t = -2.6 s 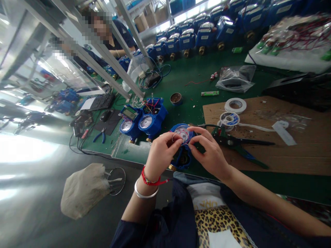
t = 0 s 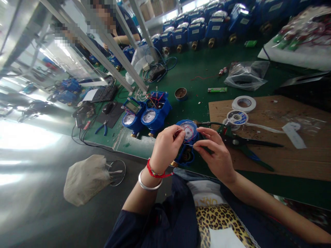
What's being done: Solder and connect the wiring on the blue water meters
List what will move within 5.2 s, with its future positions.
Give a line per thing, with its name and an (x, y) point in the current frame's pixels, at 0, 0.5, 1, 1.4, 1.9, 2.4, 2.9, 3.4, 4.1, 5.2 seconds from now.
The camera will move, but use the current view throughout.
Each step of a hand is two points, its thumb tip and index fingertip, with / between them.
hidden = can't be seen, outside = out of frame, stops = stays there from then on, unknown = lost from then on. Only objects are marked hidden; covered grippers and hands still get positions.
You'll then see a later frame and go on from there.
left hand: (184, 132)/(185, 136) (186, 134)/(186, 137) (189, 144)/(193, 145) (189, 144)/(191, 147) (188, 144)/(190, 147) (189, 144)/(191, 148) (188, 143)/(190, 147) (185, 140)/(190, 138) (184, 138)/(187, 139) (187, 142)/(189, 147)

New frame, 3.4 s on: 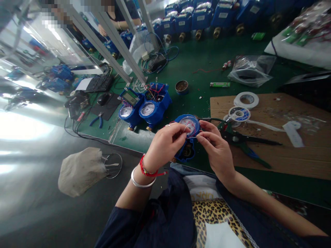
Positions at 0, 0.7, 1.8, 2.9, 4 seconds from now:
bunch of thin meter wires: (189, 134) (188, 135) (189, 136) (186, 133) (180, 133)
left hand: (185, 135)/(190, 133) (185, 133)/(188, 134) (187, 137)/(190, 142) (186, 130)/(186, 131) (179, 129)/(183, 130)
right hand: (198, 138)/(196, 138) (199, 139)/(196, 140) (195, 138)/(193, 137) (207, 136)/(203, 133) (205, 141)/(204, 126)

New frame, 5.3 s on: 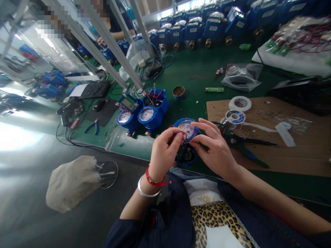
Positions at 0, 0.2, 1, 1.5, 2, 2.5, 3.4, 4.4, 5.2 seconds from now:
green wire stripper: (235, 142) (235, 142) (235, 142) (235, 142) (235, 142) (235, 142) (249, 146) (224, 155) (223, 154)
bunch of thin meter wires: (184, 138) (185, 138) (192, 139) (190, 137) (188, 136) (188, 136) (190, 137) (191, 141) (189, 141)
left hand: (182, 134)/(185, 135) (182, 134)/(186, 135) (192, 144)/(195, 141) (190, 139)/(192, 141) (189, 137)/(191, 139) (188, 138)/(190, 139) (190, 140)/(193, 141) (193, 145)/(192, 149) (190, 144)/(191, 146)
right hand: (194, 142)/(191, 145) (194, 142)/(192, 142) (199, 142)/(197, 143) (213, 134)/(209, 134) (202, 140)/(207, 122) (202, 135)/(204, 123) (257, 157)/(235, 145) (228, 164)/(212, 164) (224, 166)/(213, 166)

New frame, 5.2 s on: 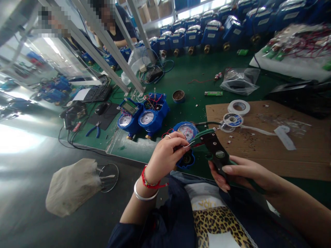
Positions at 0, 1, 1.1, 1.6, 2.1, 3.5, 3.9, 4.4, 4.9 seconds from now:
green wire stripper: (221, 158) (219, 160) (219, 161) (219, 159) (228, 159) (224, 163) (223, 161) (221, 163) (235, 152)
left hand: (189, 147)/(190, 150) (188, 147)/(189, 151) (188, 147)/(189, 151) (188, 145)/(188, 149) (190, 146)/(190, 147) (188, 143)/(188, 148) stops
right hand: (223, 169)/(211, 169) (219, 173)/(211, 174) (218, 173)/(210, 174) (218, 172)/(206, 165) (226, 172)/(211, 162) (219, 174)/(209, 175) (218, 174)/(208, 174) (215, 174)/(212, 174) (225, 162)/(219, 153)

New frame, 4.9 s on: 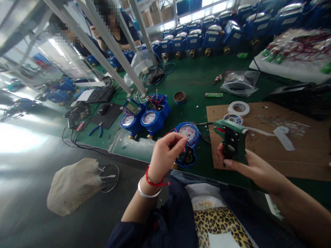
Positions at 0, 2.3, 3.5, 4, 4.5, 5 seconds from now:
left hand: (186, 140)/(186, 145) (182, 136)/(184, 139) (184, 139)/(184, 143) (184, 139)/(184, 143) (184, 139)/(185, 143) (186, 143)/(185, 133)
right hand: (224, 160)/(219, 152) (237, 76)/(238, 76) (193, 134)/(191, 133) (194, 134)/(191, 134) (194, 134)/(191, 134) (191, 138)/(190, 138)

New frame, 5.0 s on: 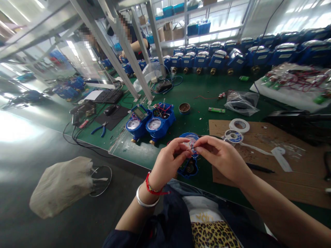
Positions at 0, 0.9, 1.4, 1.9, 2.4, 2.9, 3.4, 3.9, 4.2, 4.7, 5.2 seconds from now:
small round flux tin: (185, 109) (185, 109) (185, 109) (185, 109) (185, 109) (185, 109) (185, 109) (185, 109) (185, 109) (185, 109) (190, 104)
left hand: (190, 153)/(190, 143) (193, 156)/(193, 144) (191, 153)/(194, 150) (191, 151)/(193, 152) (187, 151)/(188, 154) (183, 152)/(185, 154) (186, 153)/(187, 156) (185, 151)/(187, 151) (185, 149)/(187, 150) (183, 148)/(184, 150) (181, 147)/(182, 149)
right hand: (196, 149)/(195, 148) (195, 149)/(196, 148) (197, 148)/(197, 151) (198, 146)/(199, 151) (195, 158)/(194, 156) (195, 153)/(189, 151) (196, 157)/(193, 149) (204, 158)/(203, 149) (216, 149)/(214, 142) (183, 112)/(187, 102) (186, 107)/(194, 96)

